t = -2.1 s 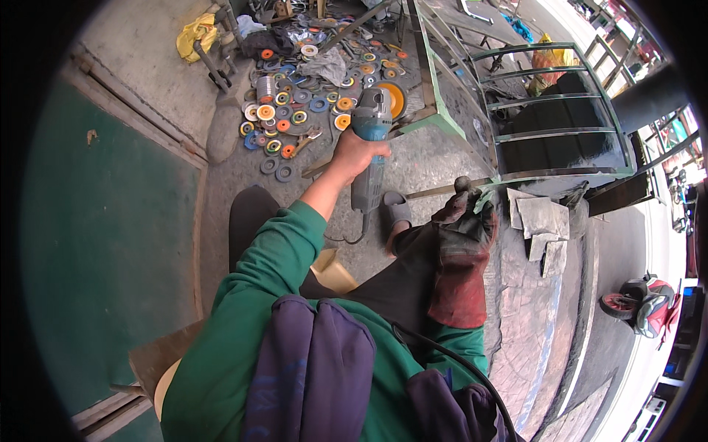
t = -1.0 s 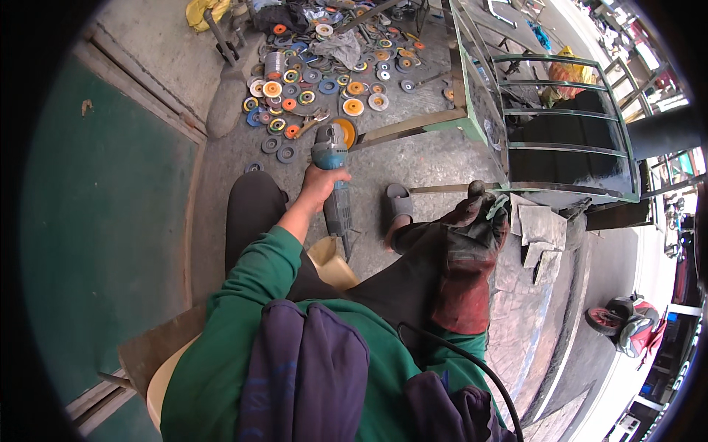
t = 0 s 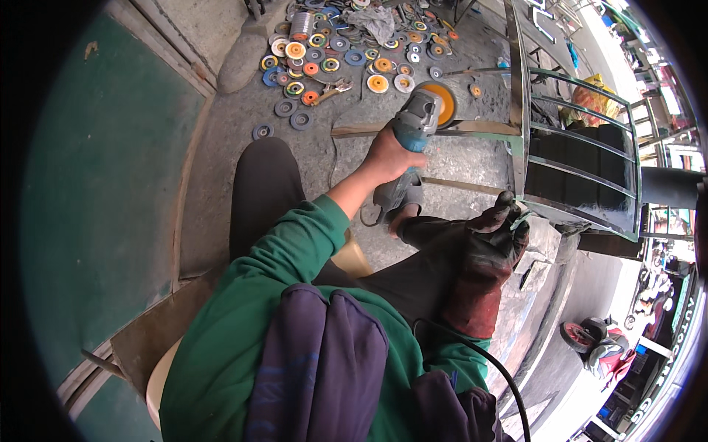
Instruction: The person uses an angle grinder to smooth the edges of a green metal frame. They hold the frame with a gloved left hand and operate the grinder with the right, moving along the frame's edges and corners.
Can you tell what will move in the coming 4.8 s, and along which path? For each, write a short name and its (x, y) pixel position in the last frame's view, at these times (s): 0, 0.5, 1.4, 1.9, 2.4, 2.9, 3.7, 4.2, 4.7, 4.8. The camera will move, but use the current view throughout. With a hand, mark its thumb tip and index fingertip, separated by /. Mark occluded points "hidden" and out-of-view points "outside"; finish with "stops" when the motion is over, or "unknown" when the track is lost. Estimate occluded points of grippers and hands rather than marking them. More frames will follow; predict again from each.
teal angle grinder with orange disc: (412, 133) (340, 141) (458, 115) (394, 163) (415, 162) (423, 153) (461, 83) (306, 85) (329, 48) (339, 40)
green polishing compound lump: (519, 220) (519, 213) (516, 219) (436, 212) (418, 184) (419, 182) (386, 186) hidden hidden hidden
left hand: (421, 157)/(412, 135) (358, 151)/(352, 147) (460, 149)/(457, 133) (379, 185)/(380, 143) (394, 180)/(393, 146) (404, 175)/(403, 139) (456, 110)/(454, 76) (326, 98)/(318, 90) (343, 61)/(338, 56) (352, 53)/(348, 48)
right hand: (525, 226)/(519, 209) (525, 223)/(515, 207) (519, 228)/(513, 212) (448, 218)/(434, 200) (426, 191)/(413, 173) (428, 194)/(415, 179) (395, 186)/(383, 181) (318, 216)/(323, 217) (313, 212)/(319, 216) (312, 198)/(319, 203)

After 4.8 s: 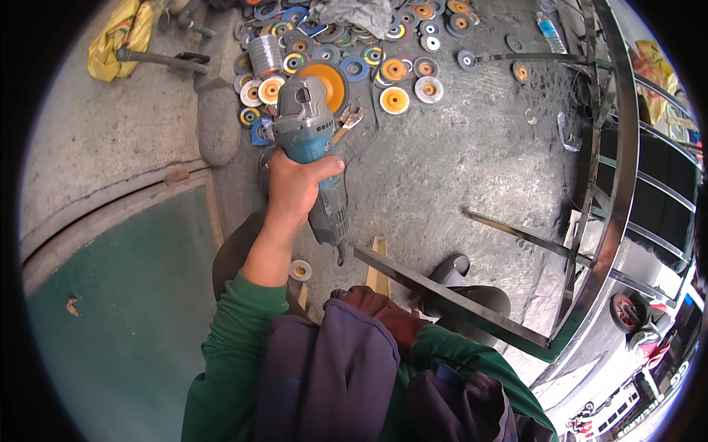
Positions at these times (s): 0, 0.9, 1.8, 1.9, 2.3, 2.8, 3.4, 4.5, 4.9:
teal angle grinder with orange disc: (309, 140) (377, 53) (397, 20) (409, 40) (410, 66) (430, 81) (437, 131) (488, 118) (536, 176)
green polishing compound lump: hidden hidden (375, 265) (389, 269) (396, 245) (470, 181) (508, 187) (505, 284) (508, 351)
left hand: (338, 163)/(328, 147) (385, 87)/(378, 44) (415, 57)/(415, 32) (422, 81)/(421, 58) (428, 118)/(432, 84) (429, 123)/(437, 96) (418, 163)/(432, 115) (468, 152)/(483, 100) (508, 208)/(530, 157)
right hand: (353, 300)/(361, 295) (322, 234)/(337, 234) (379, 284)/(372, 259) (393, 285)/(389, 263) (408, 266)/(403, 240) (476, 193)/(471, 184) (511, 200)/(506, 190) (500, 317)/(496, 284) (509, 361)/(503, 352)

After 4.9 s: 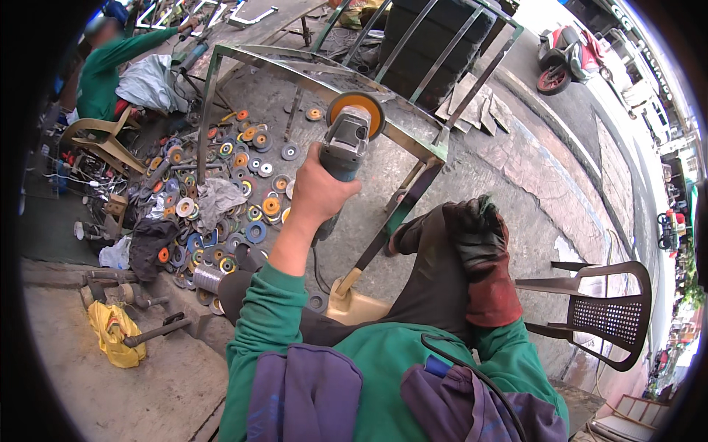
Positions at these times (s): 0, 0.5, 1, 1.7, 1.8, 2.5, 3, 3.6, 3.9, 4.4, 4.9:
teal angle grinder with orange disc: (343, 155) (349, 163) (350, 162) (381, 189) (373, 181) (350, 171) (333, 161) (272, 135) (289, 153) (309, 152) (362, 165)
green polishing compound lump: (483, 207) (482, 199) (479, 195) (477, 192) (478, 194) (474, 192) (477, 192) (471, 198) (480, 199) (488, 199) (486, 198)
left hand: (356, 179)/(333, 154) (362, 189)/(339, 161) (367, 189)/(346, 161) (382, 218)/(361, 184) (388, 211)/(364, 174) (361, 197)/(343, 171) (350, 186)/(335, 165) (294, 155)/(285, 142) (316, 175)/(302, 157) (332, 179)/(320, 159) (370, 196)/(350, 162)
right hand: (494, 207)/(481, 211) (492, 203)/(480, 201) (487, 196)/(480, 202) (487, 195)/(478, 203) (489, 195)/(480, 204) (483, 192)/(474, 200) (489, 195)/(481, 201) (477, 198)/(468, 203) (492, 201)/(480, 203) (497, 200)/(487, 212) (495, 200)/(487, 207)

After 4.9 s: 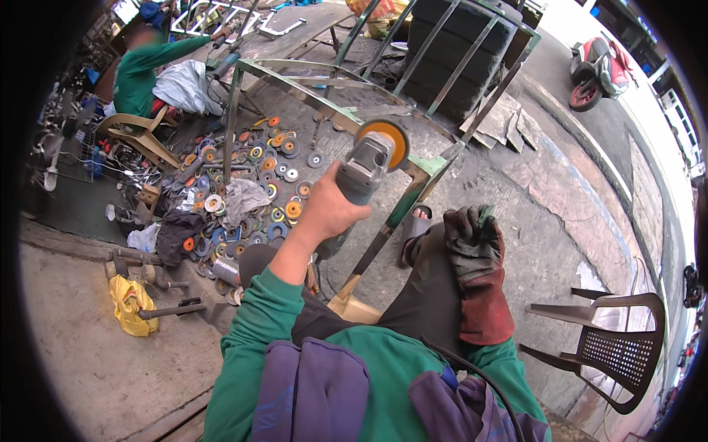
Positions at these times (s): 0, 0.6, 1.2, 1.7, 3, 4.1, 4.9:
teal angle grinder with orange disc: (361, 177) (372, 183) (374, 191) (337, 159) (377, 174) (371, 178) (314, 137)
left hand: (366, 206)/(351, 173) (374, 210)/(357, 178) (377, 222)/(358, 183) (350, 184)/(331, 159) (371, 196)/(356, 163) (373, 202)/(356, 169) (331, 157)/(317, 138)

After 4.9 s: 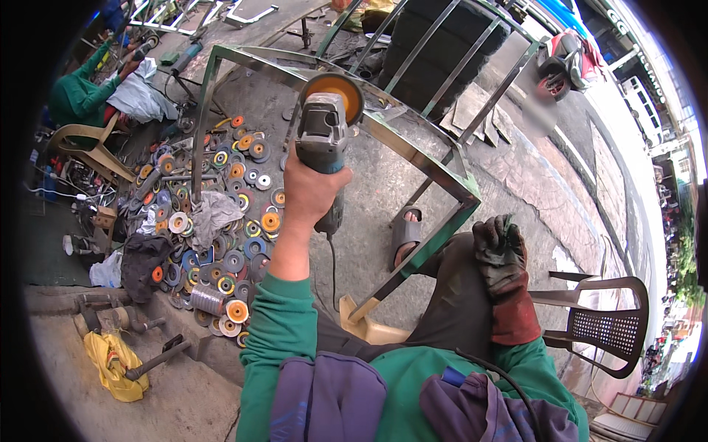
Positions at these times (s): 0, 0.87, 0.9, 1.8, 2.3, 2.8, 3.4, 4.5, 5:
teal angle grinder with orange disc: (322, 144) (406, 178) (398, 169) (329, 127) (358, 144) (354, 157) (397, 183) (350, 151) (371, 167)
green polishing compound lump: (509, 224) (497, 219) (497, 219) (500, 218) (503, 220) (497, 213) (496, 213) (488, 209) (489, 209)
left hand: (346, 168)/(326, 144) (395, 206)/(375, 168) (391, 201)/(368, 164) (351, 157)/(326, 131) (382, 173)/(348, 141) (374, 187)/(350, 157) (398, 218)/(374, 175) (371, 185)/(340, 153) (385, 204)/(356, 168)
right hand: (516, 223)/(505, 226) (505, 217)/(496, 223) (506, 217)/(498, 223) (507, 221)/(498, 216) (512, 221)/(503, 231) (506, 223)/(496, 211) (502, 219)/(488, 198) stops

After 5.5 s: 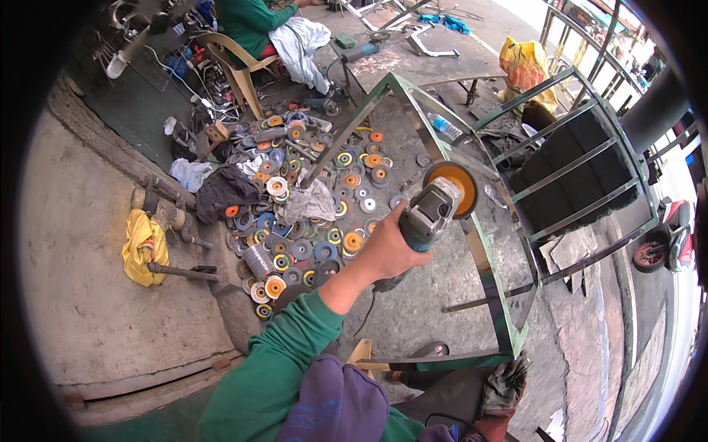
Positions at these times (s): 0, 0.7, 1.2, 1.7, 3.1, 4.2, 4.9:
teal angle grinder with orange disc: (426, 219) (442, 265) (464, 275) (357, 206) (369, 229) (385, 148) (400, 150)
green polishing compound lump: hidden hidden (536, 355) (443, 362) (402, 216) (387, 310) (392, 308)
left hand: (427, 255)/(417, 213) (431, 297)/(435, 252) (445, 303)/(450, 258) (373, 216)/(370, 206) (363, 255)/(354, 222) (390, 179)/(386, 157) (403, 185)/(402, 165)
right hand: (517, 372)/(522, 358) (520, 364)/(525, 347) (534, 367)/(541, 348) (452, 367)/(440, 341) (397, 221)/(408, 210) (390, 321)/(394, 303) (394, 313)/(398, 297)

